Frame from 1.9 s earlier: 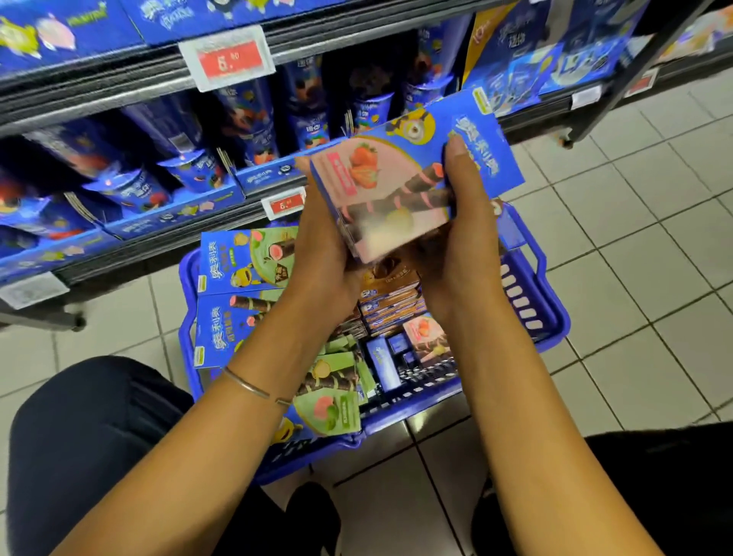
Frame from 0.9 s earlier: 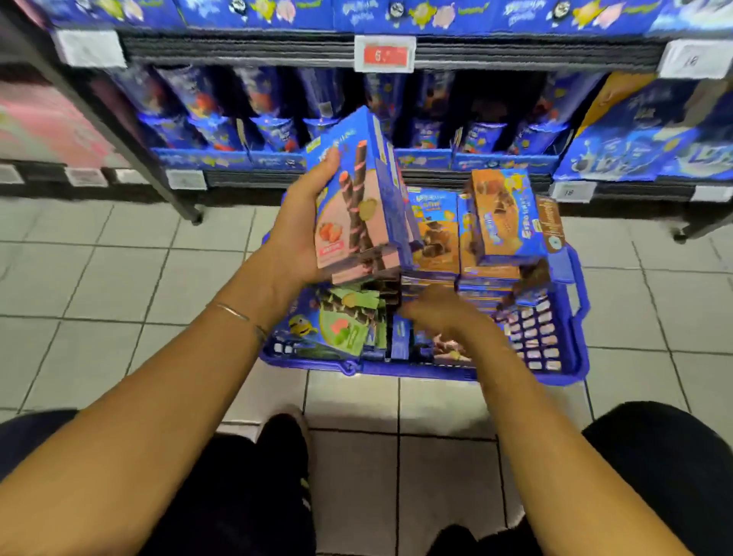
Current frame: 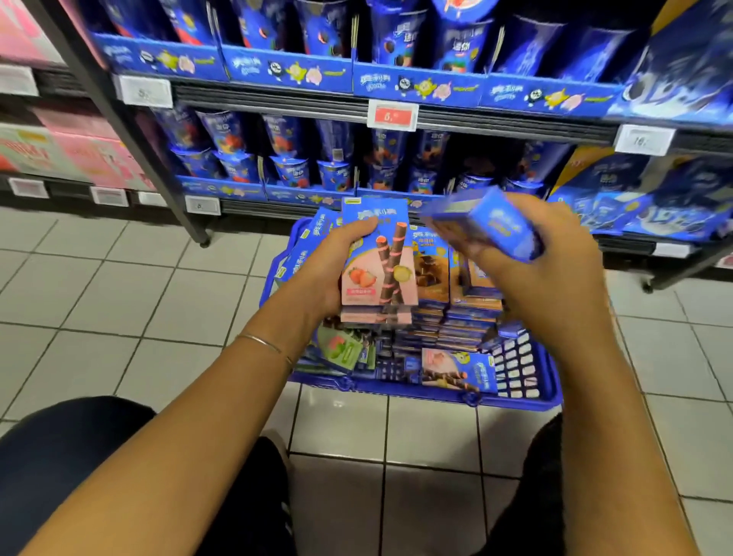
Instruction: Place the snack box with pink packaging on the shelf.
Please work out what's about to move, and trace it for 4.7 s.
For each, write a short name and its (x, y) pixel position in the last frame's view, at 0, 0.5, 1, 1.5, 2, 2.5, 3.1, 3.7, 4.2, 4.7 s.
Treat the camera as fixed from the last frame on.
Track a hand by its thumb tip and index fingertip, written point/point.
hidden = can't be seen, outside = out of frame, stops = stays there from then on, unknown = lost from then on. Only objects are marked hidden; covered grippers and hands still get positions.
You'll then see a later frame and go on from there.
stack of pink and blue wafer roll boxes: (377, 258) (374, 293) (348, 259) (335, 227) (364, 285) (380, 287) (391, 299) (407, 320) (398, 292) (381, 270)
pink and blue strawberry wafer roll box: (483, 224) (384, 222) (380, 194) (419, 216) (387, 210) (393, 219) (391, 224) (419, 240) (397, 210) (379, 197)
pink and blue strawberry wafer roll box: (457, 370) (457, 370) (457, 370) (457, 370) (457, 370) (457, 370) (457, 370) (465, 367) (410, 343) (505, 209)
left hand: (378, 224)/(389, 240) (340, 184)/(382, 230) (345, 171)/(373, 202) (334, 177)/(361, 205) (353, 186)/(389, 229) (350, 170)/(404, 210) (394, 215)/(399, 225) (419, 231)/(425, 246) (396, 197)/(406, 210) (379, 181)/(384, 194)
right hand: (476, 246)/(474, 214) (392, 242)/(396, 220) (404, 201)/(393, 200) (448, 193)/(449, 192) (423, 132)/(434, 147) (392, 220)/(387, 226) (421, 357)/(428, 354) (424, 375)/(401, 347) (416, 327)/(436, 317) (526, 246)/(528, 220)

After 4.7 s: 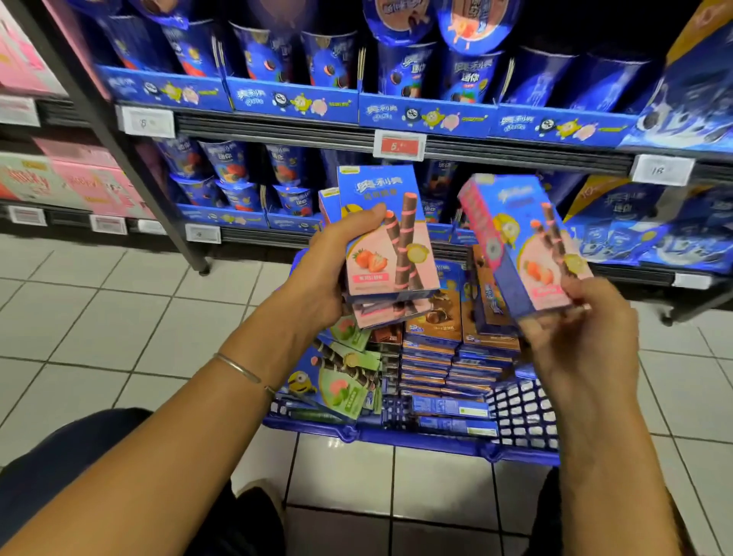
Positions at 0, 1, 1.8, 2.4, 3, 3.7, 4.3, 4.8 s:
stack of pink and blue wafer roll boxes: (389, 311) (397, 325) (396, 329) (394, 327) (378, 306) (381, 316) (371, 305) (368, 306)
pink and blue strawberry wafer roll box: (387, 232) (396, 304) (392, 307) (392, 308) (366, 283) (372, 293) (359, 281) (359, 283)
pink and blue strawberry wafer roll box: (525, 244) (413, 237) (401, 240) (402, 236) (374, 206) (380, 217) (365, 202) (361, 206)
pink and blue chocolate roll box: (450, 407) (450, 407) (421, 404) (406, 403) (473, 282) (445, 305) (445, 305) hidden
pink and blue chocolate roll box: (456, 426) (456, 426) (456, 426) (456, 426) (456, 426) (442, 402) (433, 386) (430, 307)
left hand: (388, 215)/(393, 229) (356, 205)/(419, 230) (359, 222)/(408, 253) (359, 210)/(418, 238) (332, 207)/(380, 232) (332, 211)/(389, 238) (322, 208)/(367, 229) (318, 207)/(367, 230)
right hand: (551, 286)/(552, 258) (422, 246)/(408, 234) (424, 408)/(403, 386) (419, 410)/(410, 384) (489, 293)/(498, 294) (431, 424)/(433, 423) (458, 387)/(452, 384) (450, 256)/(460, 266)

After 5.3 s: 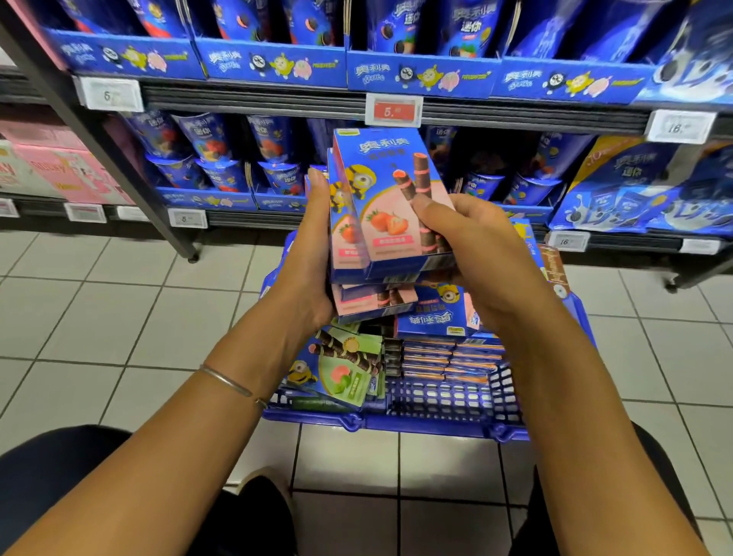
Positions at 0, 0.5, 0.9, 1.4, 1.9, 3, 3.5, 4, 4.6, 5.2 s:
stack of pink and blue wafer roll boxes: (372, 299) (363, 295) (283, 197) hidden hidden hidden hidden hidden hidden hidden
pink and blue strawberry wafer roll box: (346, 235) (342, 243) (296, 190) hidden hidden hidden hidden hidden hidden hidden
pink and blue strawberry wafer roll box: (392, 201) (409, 192) (354, 147) hidden hidden hidden hidden hidden hidden hidden
left hand: (320, 172)/(401, 200) (337, 183)/(374, 205) (291, 144)/(320, 175) unknown
right hand: (414, 198)/(410, 220) (432, 198)/(413, 207) (384, 176)/(373, 177) unknown

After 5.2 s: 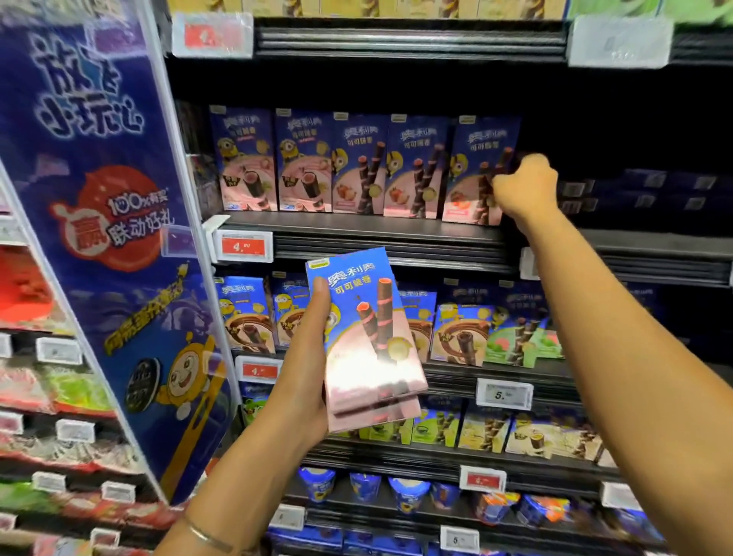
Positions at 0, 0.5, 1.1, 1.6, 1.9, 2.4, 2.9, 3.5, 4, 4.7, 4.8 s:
stack of pink and blue wafer roll boxes: (366, 332) (348, 292) (367, 167) (410, 147) (398, 154) (383, 168) (404, 169) (432, 174) (429, 172) (438, 172) (437, 172)
pink and blue strawberry wafer roll box: (479, 171) (460, 141) stops
pink and blue chocolate roll box: hidden hidden (307, 184) (297, 160) (302, 167) (295, 166) (296, 164) (304, 163) (302, 164) (312, 165) (312, 165)
left hand: (324, 283)/(382, 301) (302, 243)/(358, 255) (308, 145)/(339, 155) (281, 162)/(268, 142) (281, 160)/(285, 156) (279, 164)/(262, 152) (303, 175)/(267, 155) (340, 171)/(312, 100) (342, 178)/(322, 126) (356, 179)/(334, 125) (356, 178)/(333, 121)
right hand: (498, 179)/(512, 175) (468, 150)/(476, 164) (349, 199)/(350, 194) (387, 180)/(402, 168) (379, 185)/(402, 166) (367, 192)/(397, 173) (400, 187)/(419, 168) (443, 179)/(463, 171) (436, 177)/(457, 172) (443, 177)/(463, 170) (443, 178)/(463, 170)

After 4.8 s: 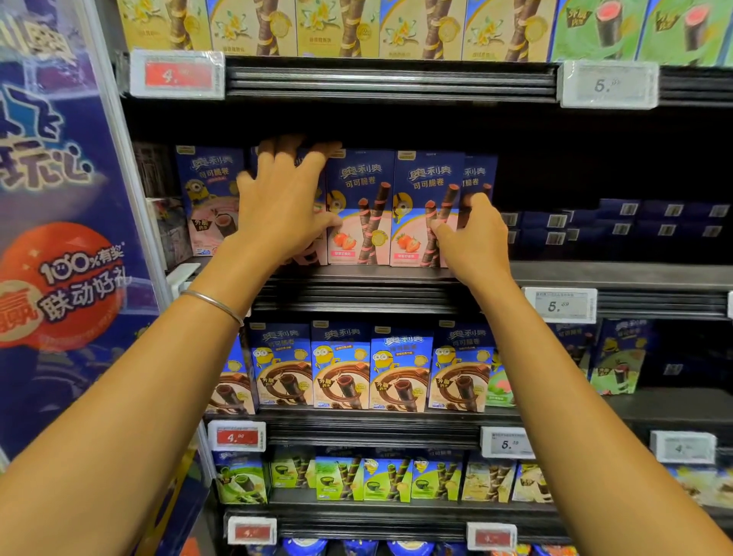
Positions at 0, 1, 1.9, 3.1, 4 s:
stack of pink and blue wafer roll boxes: (426, 210) (428, 209) (421, 209) (410, 207) (405, 212)
left hand: (341, 219)/(314, 160) (350, 217)/(324, 155) (354, 228)/(324, 151) (322, 214)/(248, 166) (292, 222)/(235, 181)
right hand: (433, 216)/(452, 207) (437, 217)/(459, 207) (432, 229)/(448, 215) (422, 221)/(435, 210) (458, 224)/(464, 206)

